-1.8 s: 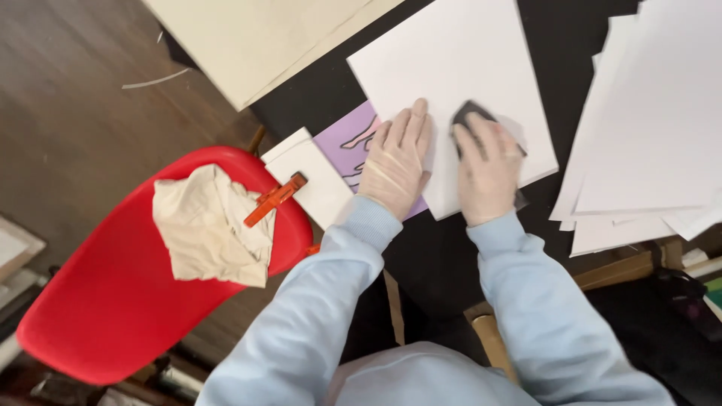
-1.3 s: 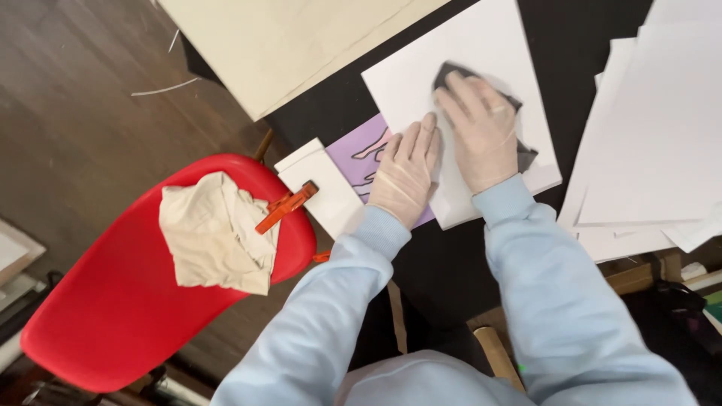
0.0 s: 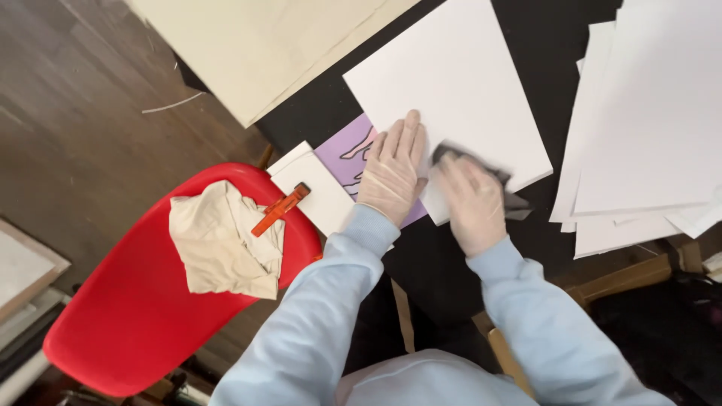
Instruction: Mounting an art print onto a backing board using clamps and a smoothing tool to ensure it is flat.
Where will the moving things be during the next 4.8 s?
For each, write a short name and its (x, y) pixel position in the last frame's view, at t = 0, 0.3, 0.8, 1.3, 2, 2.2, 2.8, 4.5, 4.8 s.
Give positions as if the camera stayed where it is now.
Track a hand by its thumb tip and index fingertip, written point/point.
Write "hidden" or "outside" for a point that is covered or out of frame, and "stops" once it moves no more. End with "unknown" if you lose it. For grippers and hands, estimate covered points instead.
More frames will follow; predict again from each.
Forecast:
dark gray cloth: (485, 175) (488, 185) (475, 162) (449, 84) (492, 161) (492, 175) (506, 177) (508, 228) (508, 228)
large white paper sheet: (449, 104) (449, 104) (449, 104) (449, 104) (449, 104) (449, 104) (449, 104) hidden (589, 75)
left hand: (419, 186)/(413, 125) (418, 185)/(410, 123) (417, 183)/(410, 125) (419, 180)/(414, 125) (417, 181)/(406, 121) (417, 182)/(407, 122) (416, 180)/(405, 121) (399, 175)/(387, 127) (387, 168)/(386, 132)
right hand: (455, 182)/(444, 160) (462, 197)/(452, 182) (454, 185)/(446, 167) (433, 108)/(422, 85) (463, 174)/(447, 149) (471, 187)/(457, 162) (480, 194)/(464, 164) unknown

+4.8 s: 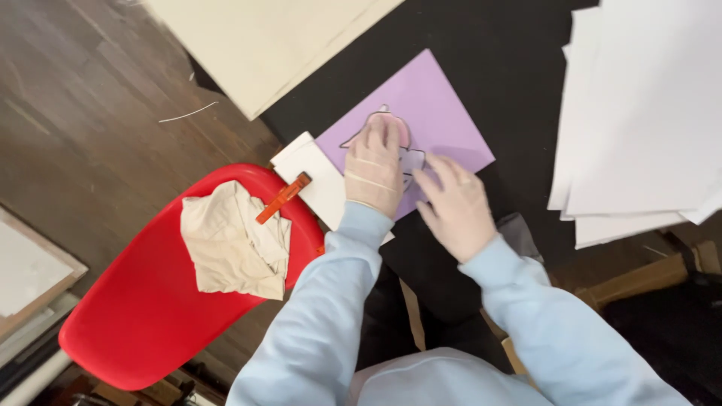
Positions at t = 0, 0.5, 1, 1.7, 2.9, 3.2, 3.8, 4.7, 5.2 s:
orange spring clamp: (284, 197) (284, 197) (302, 192) outside outside stops
orange spring clamp: (308, 248) (308, 248) (308, 248) hidden (308, 257) (321, 162) hidden hidden hidden
white card strips: (319, 183) (319, 183) (319, 183) (319, 183) (319, 183) (319, 183) (319, 183) (322, 191) (307, 200)
left hand: (391, 158)/(391, 120) (301, 214)/(267, 179) (294, 208)/(284, 196) outside (313, 268)/(300, 255) (325, 182)/(313, 138) unknown
right hand: (429, 196)/(423, 166) (396, 190)/(390, 154) (401, 193)/(395, 155) (393, 169)/(395, 150) (399, 172)/(390, 136) (403, 168)/(391, 134) (399, 168)/(387, 130) (389, 178)/(382, 138) (389, 177)/(381, 136)

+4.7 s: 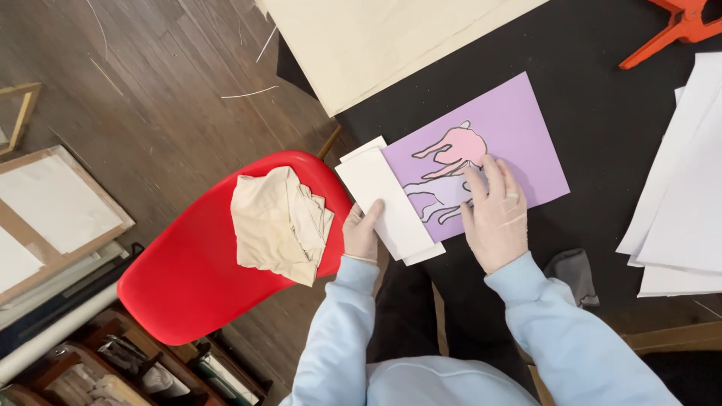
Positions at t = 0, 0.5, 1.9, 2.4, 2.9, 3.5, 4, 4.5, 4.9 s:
white card strips: (389, 203) (370, 207) (674, 168) (638, 248) stops
purple art print: (468, 161) (468, 161) (468, 161) (468, 161) (429, 184) (420, 175) (497, 169) (537, 159) (570, 150)
white grid-printed release liner: hidden hidden hidden hidden hidden (281, 189) (281, 189) (281, 189) (286, 153)
left hand: (378, 204)/(375, 193) (346, 213)/(350, 202) (647, 170)/(634, 143) (358, 227)/(340, 213) (395, 242)/(370, 222) (365, 228)/(388, 219) (459, 174)/(465, 170) (507, 129)/(509, 133) (508, 128)/(510, 132)
right hand: (463, 206)/(468, 167) (463, 205)/(467, 165) (457, 185)/(456, 160) (460, 205)/(453, 177) (437, 227)/(436, 196) (386, 256)/(407, 220) (540, 219)/(548, 212) unknown

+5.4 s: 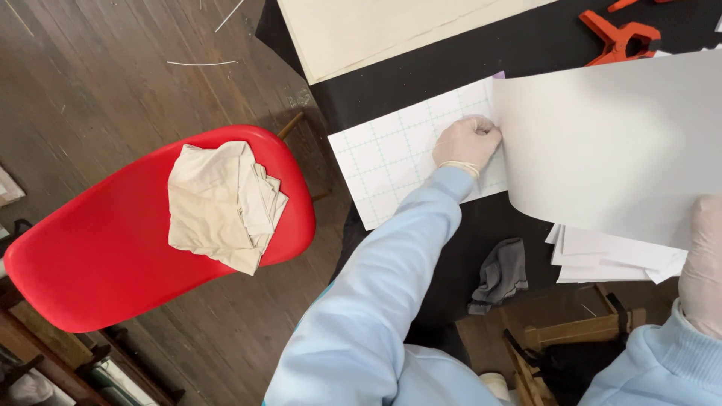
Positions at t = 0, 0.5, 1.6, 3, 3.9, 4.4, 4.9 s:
purple art print: (609, 147) (612, 140) (612, 137) (614, 134) (613, 128) stops
white grid-printed release liner: (406, 152) (439, 153) (501, 188) (504, 190) (478, 182) (454, 179) (449, 179)
left hand: (498, 130)/(494, 130) (485, 143)/(480, 147) (467, 153)/(460, 159) (452, 165)/(441, 174) (430, 165)/(416, 166) (409, 174)/(401, 181) (404, 176)/(398, 185)
right hand: (706, 202)/(697, 186) (707, 198)/(699, 180) outside (719, 184)/outside (711, 181)/(714, 175) (699, 175)/(708, 173) (703, 177)/(704, 173)

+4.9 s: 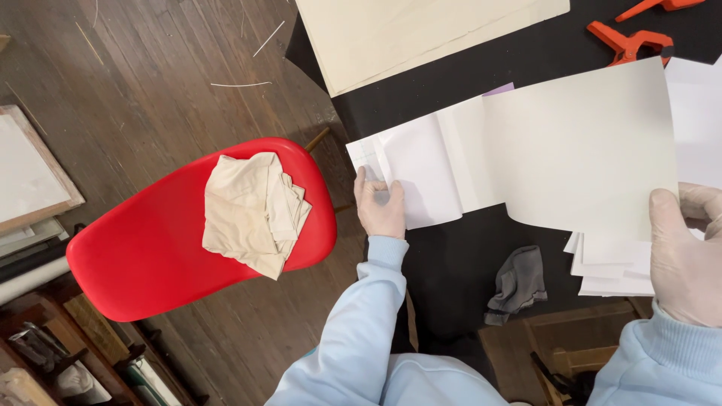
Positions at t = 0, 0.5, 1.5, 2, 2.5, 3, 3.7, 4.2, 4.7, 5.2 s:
white grid-printed release liner: (412, 175) (411, 176) (418, 185) (422, 190) (426, 190) (426, 201) (418, 200) (410, 200) stops
left hand: (397, 183)/(391, 191) (381, 187)/(374, 192) (391, 202)/(355, 155) (393, 184)/(367, 154) (382, 192)/(391, 152) (403, 175)/(389, 163) (393, 178)/(377, 185) (381, 182)/(362, 186) (374, 183)/(357, 182) (373, 190)/(386, 156)

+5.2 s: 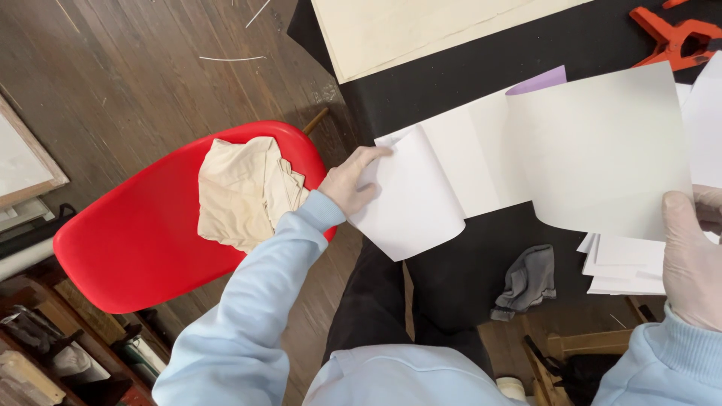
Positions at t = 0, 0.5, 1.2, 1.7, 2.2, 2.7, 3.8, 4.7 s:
white grid-printed release liner: (408, 195) (407, 194) (400, 203) (402, 192) (398, 194) (400, 196) (395, 195) (386, 214)
left hand: (374, 188)/(386, 152) (389, 174)/(366, 155) (374, 185)/(370, 171) (366, 189)/(377, 152) (361, 205)/(377, 150) (362, 204)/(369, 157) (374, 187)/(367, 172) (361, 207)/(366, 176)

